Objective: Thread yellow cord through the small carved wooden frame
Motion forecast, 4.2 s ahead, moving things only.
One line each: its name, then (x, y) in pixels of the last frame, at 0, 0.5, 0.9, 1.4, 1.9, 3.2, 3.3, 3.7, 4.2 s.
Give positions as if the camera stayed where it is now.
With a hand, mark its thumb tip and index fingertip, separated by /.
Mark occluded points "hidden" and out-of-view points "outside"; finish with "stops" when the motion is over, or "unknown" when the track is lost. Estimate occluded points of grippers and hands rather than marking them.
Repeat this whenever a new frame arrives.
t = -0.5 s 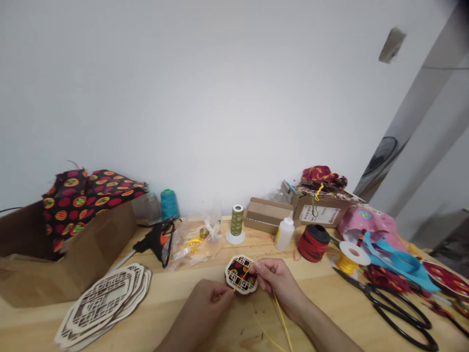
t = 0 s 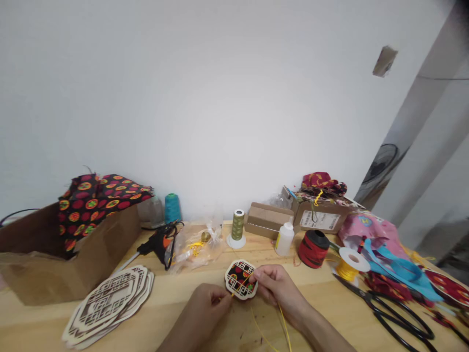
yellow cord: (240, 286) (225, 296) (232, 295) (228, 290) (229, 291) (239, 308) (239, 307) (235, 311) (235, 311)
left hand: (232, 295)/(221, 313) (236, 304)/(231, 318) (236, 290)/(232, 316) (230, 287)/(237, 288) (233, 295)/(232, 278) (231, 300)/(232, 287) (231, 300)/(234, 290) (228, 308)/(230, 316) (233, 303)/(232, 313)
right hand: (256, 269)/(251, 283) (231, 298)/(220, 289) (235, 299)/(233, 305) (236, 297)/(235, 307) (233, 294)/(229, 307) unknown

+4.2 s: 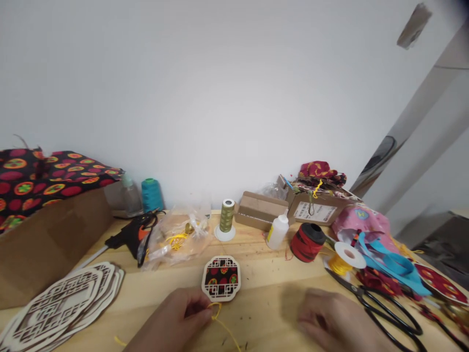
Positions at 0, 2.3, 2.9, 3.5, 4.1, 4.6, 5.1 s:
small carved wooden frame with patterned fabric: (221, 279) (221, 276) (222, 276) (223, 275) (221, 273) stops
yellow cord: (216, 317) (218, 304) (219, 302) (223, 298) (222, 294) (218, 286) (221, 287)
left hand: (214, 309)/(213, 319) (217, 312)/(222, 315) (216, 307)/(224, 312) (226, 301)/(227, 321) (223, 298)/(226, 319) (214, 291)/(219, 292) (217, 292)/(227, 282)

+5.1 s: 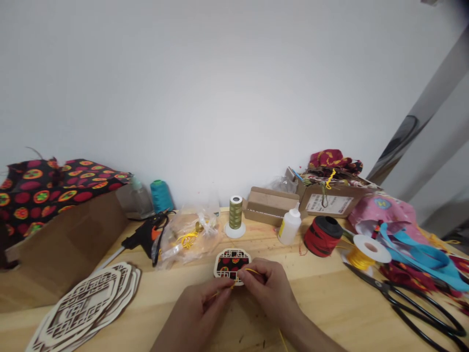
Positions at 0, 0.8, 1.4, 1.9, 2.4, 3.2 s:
yellow cord: (234, 285) (236, 280) (241, 278) (242, 278) (243, 277) (242, 281)
right hand: (240, 271)/(237, 280) (243, 266)/(242, 280) (235, 281)/(229, 281) (233, 279)/(229, 276) (235, 280)/(230, 279) (240, 276)/(235, 284)

